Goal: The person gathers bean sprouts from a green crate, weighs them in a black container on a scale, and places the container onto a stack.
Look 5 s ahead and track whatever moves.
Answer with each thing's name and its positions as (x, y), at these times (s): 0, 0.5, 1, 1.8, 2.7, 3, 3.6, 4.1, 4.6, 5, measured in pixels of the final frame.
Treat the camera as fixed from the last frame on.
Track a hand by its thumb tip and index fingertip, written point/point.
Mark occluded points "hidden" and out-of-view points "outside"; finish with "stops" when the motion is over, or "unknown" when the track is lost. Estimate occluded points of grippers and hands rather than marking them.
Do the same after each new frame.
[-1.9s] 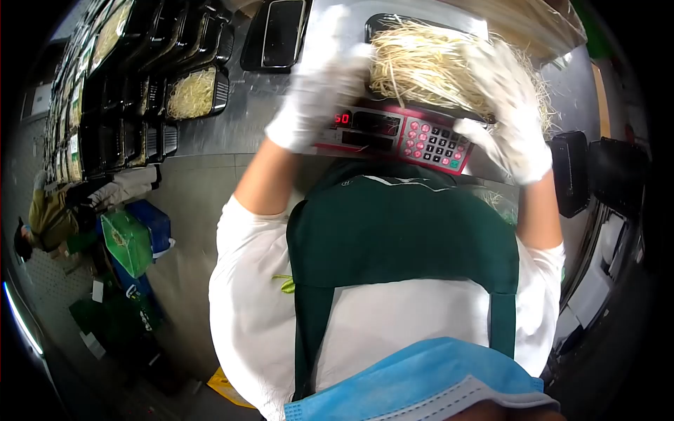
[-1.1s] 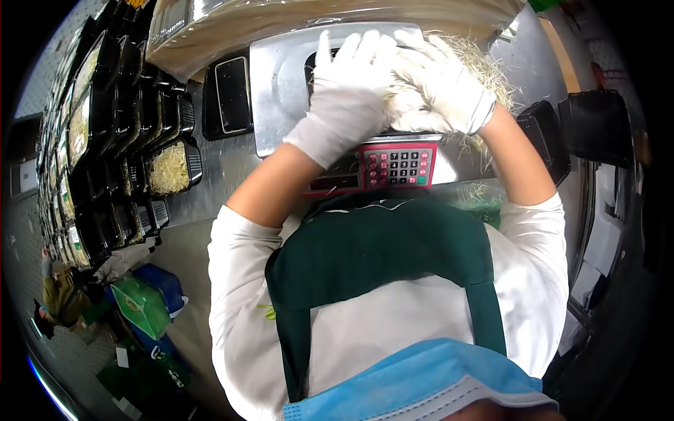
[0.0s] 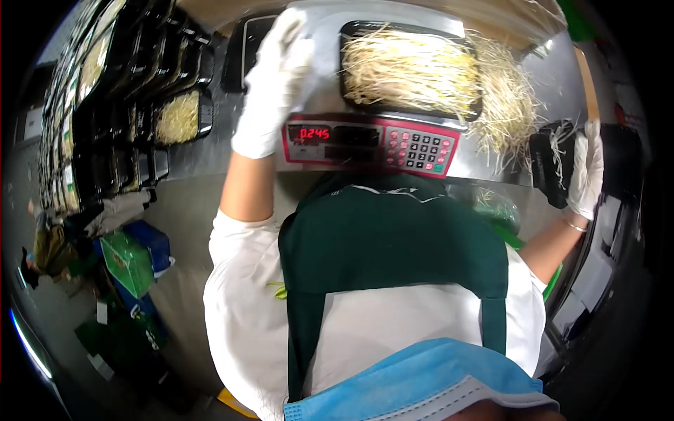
black tray filled with bean sprouts: (411, 72) (398, 53) (398, 52) (398, 52) (398, 52) (398, 52) (359, 46) (157, 121) (164, 118) (164, 118)
clear plastic lid: hidden hidden hidden (402, 36) (394, 45) (398, 46) (358, 44) (157, 119) (164, 118) (164, 118)
left hand: (328, 54)/(304, 14) (420, 78)/(405, 17) (381, 96)/outside (350, 4)/(353, 3) (372, 21)/outside (265, 40)/(289, 43) (347, 69)/(342, 52) (155, 133)/(155, 140) (161, 106)/(158, 110) (375, 112)/(380, 90)
right hand: (572, 137)/(587, 122) (405, 49)/(422, 21) outside (456, 17)/(449, 9) (415, 30)/outside (521, 123)/(529, 110) (554, 154)/(559, 143) (556, 157)/(571, 154) (545, 214)/(565, 213) (482, 289)/(500, 282)

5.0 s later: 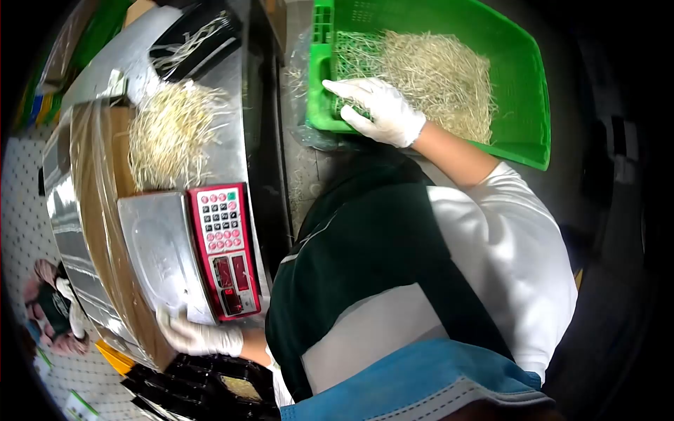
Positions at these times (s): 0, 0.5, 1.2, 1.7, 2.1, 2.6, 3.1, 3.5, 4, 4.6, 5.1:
handful of bean sprouts: hidden hidden (414, 45) (443, 24) (434, 78) (454, 87) (414, 84) (414, 87) (430, 75) (448, 79) (446, 81)
left hand: (171, 317)/(163, 307) (339, 39)/(341, 25) (336, 38)/(339, 30) (327, 46)/(334, 33) (443, 75)/(437, 46) (440, 98)/(451, 65) (405, 107)/(396, 70) (408, 102)/(407, 62) (416, 75)/(427, 55) (443, 82)/(443, 47) (420, 93)/(412, 61)
right hand: (350, 107)/(333, 82) (424, 52)/(423, 26) (406, 68)/(398, 36) (448, 29)/(441, 20) (442, 87)/(436, 59) (461, 104)/(460, 70) (466, 108)/(459, 71) (465, 92)/(459, 53) (481, 71)/(479, 55) (449, 92)/(460, 60) (449, 92)/(459, 64)

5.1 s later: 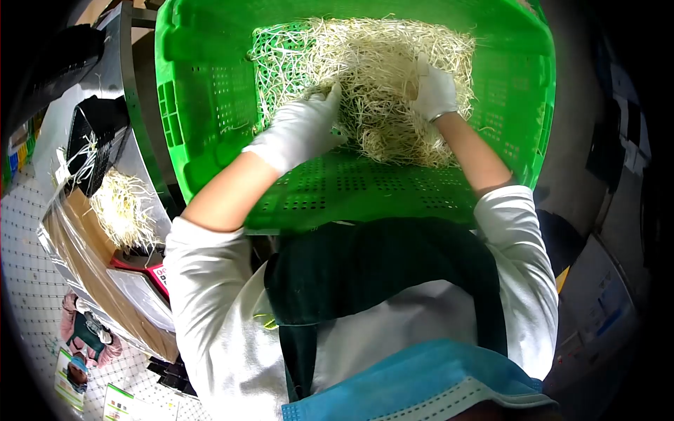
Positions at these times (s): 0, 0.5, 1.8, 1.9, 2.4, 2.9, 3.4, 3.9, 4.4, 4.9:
black plastic tray: (95, 144) (95, 144) (95, 144) (95, 144) (95, 144) (96, 147) (84, 155) (110, 117) (356, 68) (208, 159)
handful of bean sprouts: (400, 82) (420, 94) (419, 106) (418, 88) (397, 75) (409, 75) (406, 87) (402, 74) (413, 86) (204, 189)
left hand: (335, 139)/(328, 85) (401, 108)/(436, 59) (386, 115)/(403, 85) (400, 105)/(414, 72) (372, 91)/(374, 47) (68, 187)/(62, 193) (64, 185)/(62, 194) (81, 207)/(69, 184) (333, 80)/(307, 32) (214, 220)/(161, 187)
right hand: (402, 98)/(423, 55) (412, 111)/(432, 65) (433, 81)/(452, 49) (427, 82)/(448, 54) (397, 96)/(422, 48) (403, 92)/(419, 53) (404, 93)/(420, 52) (405, 91)/(424, 64) (431, 95)/(424, 44) (209, 217)/(161, 194)

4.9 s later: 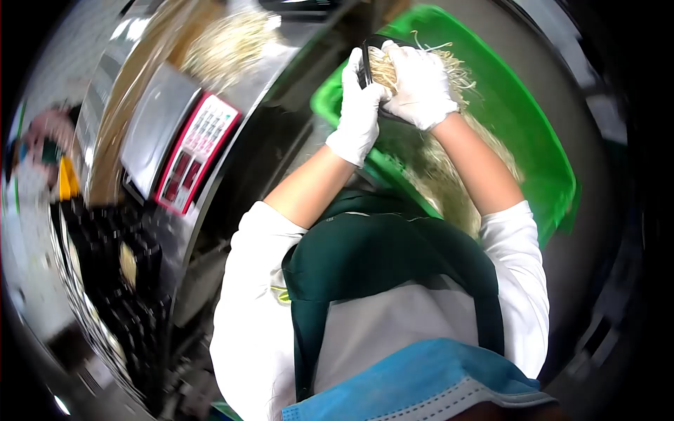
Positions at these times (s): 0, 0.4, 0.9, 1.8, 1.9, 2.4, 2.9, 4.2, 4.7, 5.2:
black plastic tray: (395, 74) (139, 124) (118, 139) (146, 126) (144, 127) (132, 136) (129, 136) (119, 137) (137, 144) (143, 134)
handful of bean sprouts: (413, 72) (137, 116) (126, 128) (145, 118) (143, 120) (131, 136) (130, 133) (119, 137) (139, 139) (144, 133)
small tuft of bean sprouts: hidden hidden hidden (167, 67) (193, 9) (255, 3) stops
left hand: (383, 89)/(361, 50) (132, 142)/(122, 131) (119, 139)/(106, 124) (161, 123)/(130, 116) (157, 124)/(128, 115) (112, 153)/(103, 148) (157, 124)/(138, 119) (129, 149)/(102, 139) (147, 133)/(130, 133) (119, 139)/(103, 136)
right hand: (376, 87)/(386, 47) (141, 137)/(127, 119) (151, 147)/(129, 128) (173, 59)/(159, 67) (203, 8)/(199, 7) (190, 19)/(191, 1) (132, 126)/(133, 111) (186, 34)/(180, 28) (145, 151)/(122, 136) (138, 34)/(140, 33)

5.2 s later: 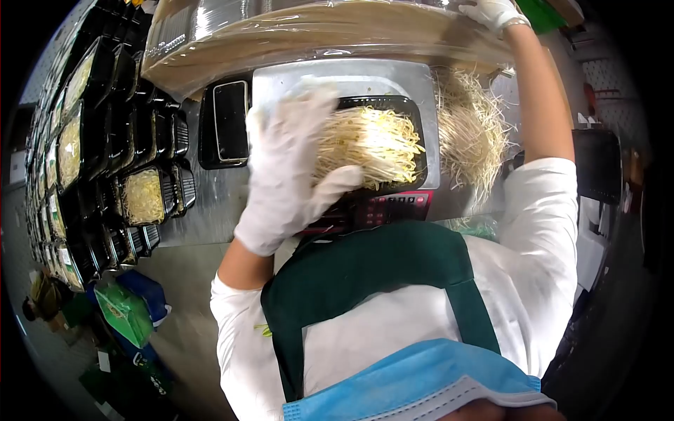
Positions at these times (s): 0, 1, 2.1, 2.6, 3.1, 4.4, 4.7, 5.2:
clear plastic lid: hidden (382, 187) (350, 142) (348, 138) (348, 138) (348, 138) (348, 138) hidden
left hand: (361, 170)/(331, 97) (311, 189)/(320, 152) (307, 110)/(299, 84) (161, 219)/(183, 189) (393, 219)/(402, 203) (213, 222)/(186, 191) (361, 252)/(382, 247) (480, 322)/(480, 327)
right hand: (465, 8)/(459, 3) (476, 142)/(480, 98) (373, 121)/(370, 77) (503, 154)/(516, 126) (457, 168)/(484, 126) (326, 257)/(311, 223) (415, 287)/(437, 273) (468, 349)/(485, 342)

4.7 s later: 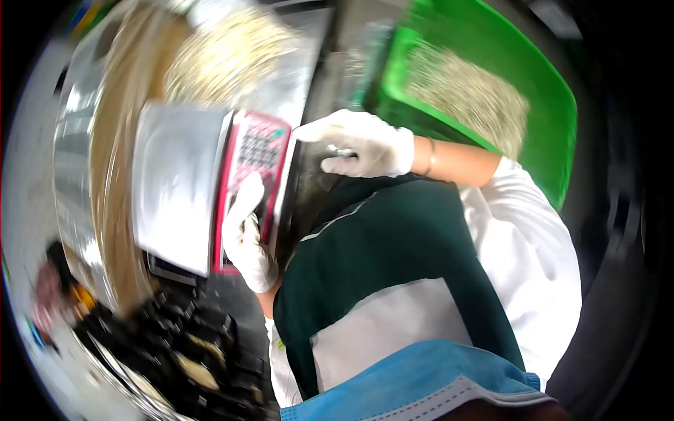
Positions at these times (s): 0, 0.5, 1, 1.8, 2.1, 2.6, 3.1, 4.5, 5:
left hand: (252, 219)/(253, 196) (455, 74)/(466, 75) (445, 71)/(443, 72) (444, 75)/(453, 70) (441, 84)/(448, 76) (439, 88)/(443, 78) (440, 85)/(443, 78) (481, 165)/(464, 158) (479, 132)/(469, 121)
right hand: (333, 161)/(301, 135) (519, 103)/(519, 79) (458, 82)/(462, 58) (414, 81)/(419, 78) (435, 63)/(437, 68) (406, 80)/(409, 78) (436, 91)/(435, 71) (497, 165)/(489, 146) (502, 149)/(495, 123)

